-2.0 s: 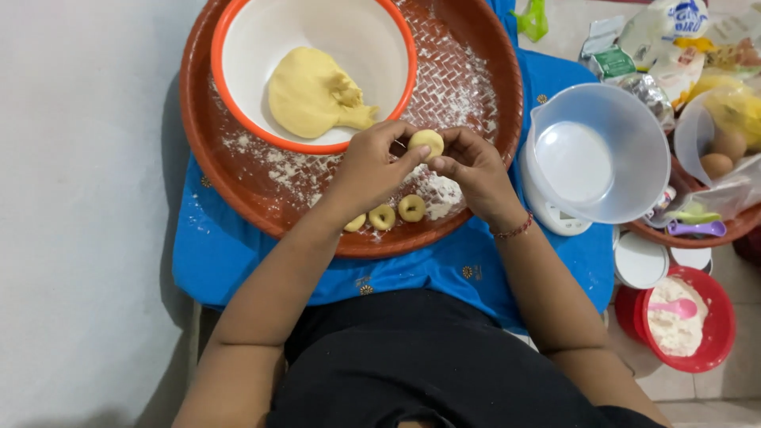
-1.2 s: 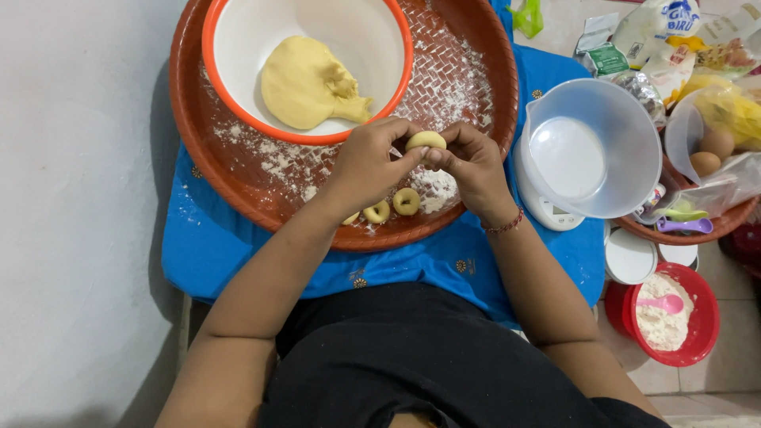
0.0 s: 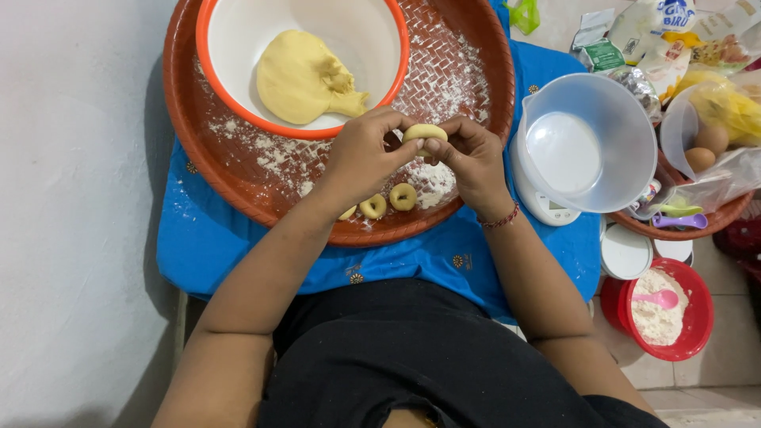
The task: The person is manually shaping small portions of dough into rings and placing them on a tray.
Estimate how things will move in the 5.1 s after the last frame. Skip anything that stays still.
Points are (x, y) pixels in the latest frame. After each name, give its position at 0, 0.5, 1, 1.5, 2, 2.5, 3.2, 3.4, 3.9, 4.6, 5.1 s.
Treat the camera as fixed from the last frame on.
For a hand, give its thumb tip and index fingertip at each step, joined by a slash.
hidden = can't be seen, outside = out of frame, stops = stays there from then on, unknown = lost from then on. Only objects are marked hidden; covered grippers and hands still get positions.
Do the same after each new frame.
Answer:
left hand: (424, 145)/(422, 135) (423, 155)/(416, 150) (423, 141)/(420, 132) (424, 152)/(415, 140) (422, 156)/(410, 139) (421, 148)/(414, 137) (419, 158)/(424, 102) (419, 148)/(418, 89) (420, 154)/(421, 81) (419, 143)/(396, 56) (412, 152)/(408, 64)
right hand: (426, 140)/(428, 133) (424, 148)/(426, 142) (426, 140)/(425, 119) (427, 144)/(427, 141) (458, 131)/(421, 136) (459, 128)/(428, 144) (473, 117)/(419, 137) (469, 123)/(422, 152) (477, 124)/(424, 153) (474, 127)/(420, 155) (482, 127)/(423, 152)

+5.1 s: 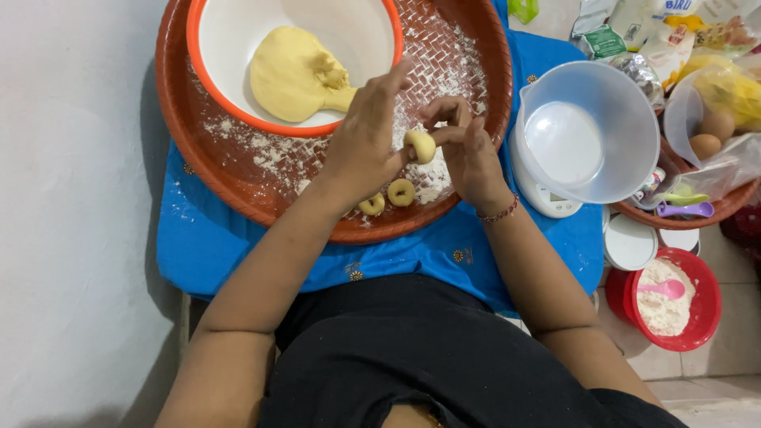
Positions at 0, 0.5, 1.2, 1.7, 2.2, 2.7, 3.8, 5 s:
yellow dough ring: (420, 146) (416, 144) (417, 133) (417, 133) (419, 137) (421, 134) (421, 120) (419, 129)
left hand: (408, 146)/(401, 57) (418, 134)/(404, 57) (413, 137)/(416, 127) (416, 144)/(416, 123) (421, 142)/(405, 94) (428, 146)/(413, 96) (426, 141)/(406, 82) (428, 145)/(410, 84)
right hand: (477, 120)/(418, 146) (472, 113)/(410, 138) (417, 149)/(421, 135) (419, 143)/(427, 122) (427, 136)/(425, 126) (440, 126)/(431, 128) (433, 130)/(432, 113) (427, 134)/(423, 119)

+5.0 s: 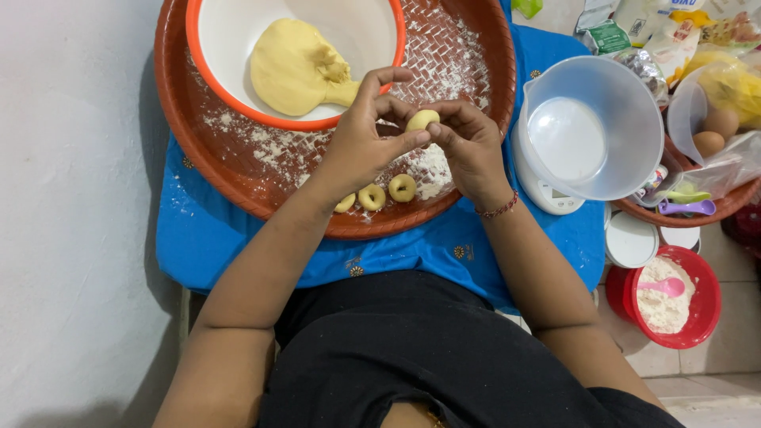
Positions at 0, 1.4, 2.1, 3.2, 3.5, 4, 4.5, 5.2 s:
yellow dough ring: (422, 122) (428, 156) (427, 156) (410, 186) (406, 190) stops
yellow dough ring: (344, 201) (323, 204) hidden hidden hidden hidden (316, 197) (316, 197)
yellow dough ring: (371, 196) (371, 196) (349, 202) stops
yellow dough ring: (402, 187) (402, 187) (402, 187) (376, 193) stops
left hand: (431, 139)/(413, 76) (334, 200)/(329, 188) (351, 205)/(349, 178) (384, 188)/(383, 160) (376, 192)/(376, 170) (379, 186)/(382, 162) (360, 130)/(365, 120) (310, 80)/(264, 13)
right hand: (430, 128)/(426, 113) (430, 157)/(431, 140) (430, 156)/(430, 140) (410, 183)/(405, 167) (405, 184)/(395, 177) (403, 185)/(393, 168) (397, 183)/(392, 169) (327, 68)/(316, 45)

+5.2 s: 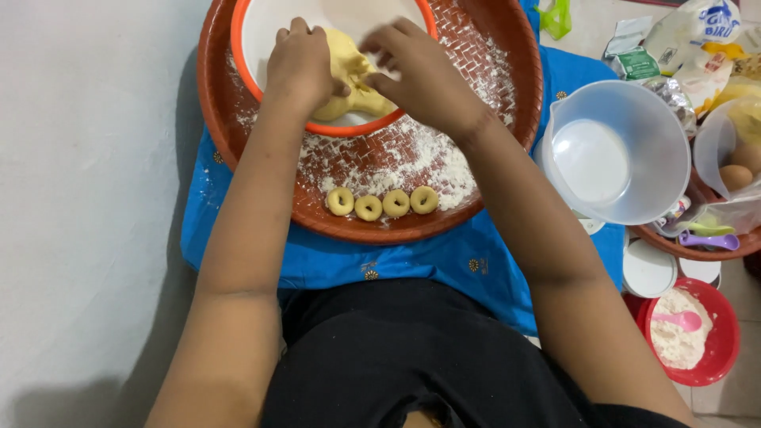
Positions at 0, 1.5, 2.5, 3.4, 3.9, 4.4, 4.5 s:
large yellow dough lump: (337, 75) (346, 84) (373, 81) (365, 79) (344, 76) (358, 78) (362, 80)
small yellow dough portion: hidden (378, 64) (585, 169) stops
tiny yellow dough scrap: hidden hidden hidden hidden (373, 71) (522, 67) (605, 127)
left hand: (348, 88)/(310, 22) (319, 59)/(322, 60) (362, 54)/outside (366, 83)/(367, 43) (350, 84)/(348, 81) (372, 92)/(360, 69) (374, 84)/(362, 69)
right hand: (369, 78)/(361, 56) (368, 90)/(368, 84) (596, 165)/(598, 162) (483, 94)/(480, 92) (381, 64)/(381, 79) (516, 86)/(546, 75) (615, 122)/(611, 113)

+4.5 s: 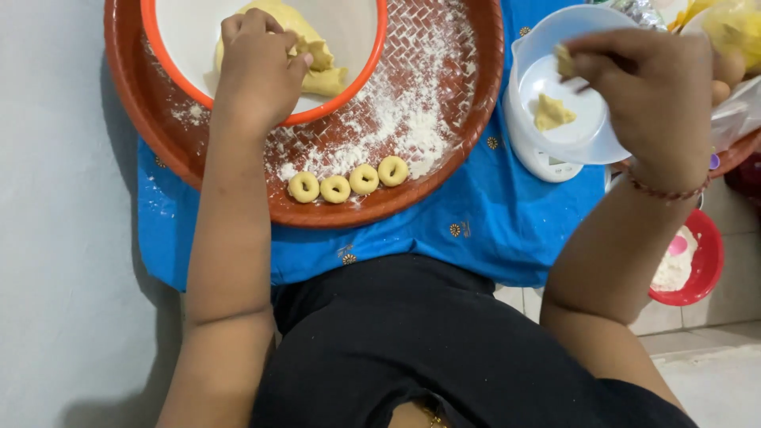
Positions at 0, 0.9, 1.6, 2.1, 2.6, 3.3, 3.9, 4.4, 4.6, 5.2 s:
large yellow dough lump: (281, 50) (241, 27) stops
white bowl with orange rim: (264, 21) (264, 21) (259, 19) outside stops
small yellow dough portion: (551, 114) (550, 112) (433, 87) (418, 115) (423, 137) (395, 100) (397, 104) (408, 109) (407, 123) (404, 119)
left hand: (309, 52)/(293, 36) (293, 12)/outside (364, 64)/(367, 80) (393, 100)/(389, 109) (393, 115)/(392, 113) (395, 97)/(402, 78) (390, 87)/(406, 69) (407, 105)/(415, 74) (410, 123)/(394, 54) (400, 101)/(418, 97)
right hand: (573, 54)/(568, 44) (561, 118)/(570, 118) (442, 93)/(450, 80) (424, 115)/(433, 100) (429, 138)/(431, 107) (407, 100)/(414, 89) (395, 114)/(408, 105) (405, 125)/(423, 118) (398, 136)/(434, 76) (415, 117)/(409, 99)

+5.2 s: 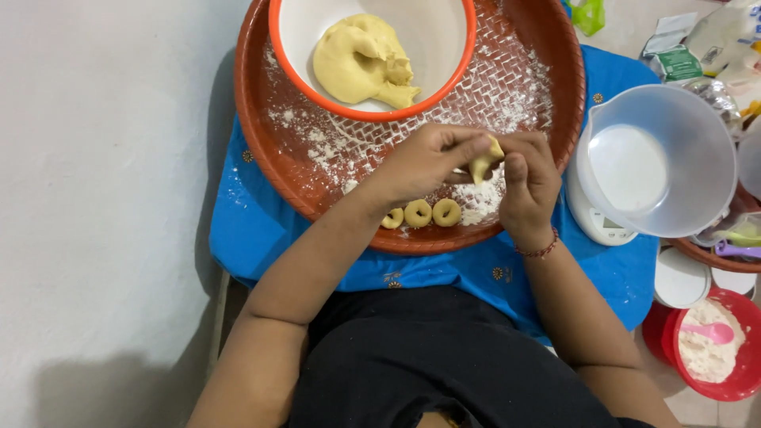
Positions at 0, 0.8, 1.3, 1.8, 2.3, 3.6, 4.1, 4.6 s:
small yellow dough portion: (485, 157) (469, 157) (491, 142) (475, 148) (483, 152) stops
left hand: (488, 141)/(500, 139) (489, 162)/(485, 108) (490, 147)/(500, 129) (490, 147)/(504, 135) (501, 157)/(498, 121) (489, 144)/(501, 136) (490, 139)/(504, 131) (501, 156)/(497, 121)
right hand: (496, 156)/(491, 139) (467, 172)/(499, 139) (481, 161)/(531, 119) (474, 163)/(508, 162) (487, 163)/(495, 146) (505, 150)/(492, 146) (491, 148)/(493, 147) (494, 155)/(500, 149)

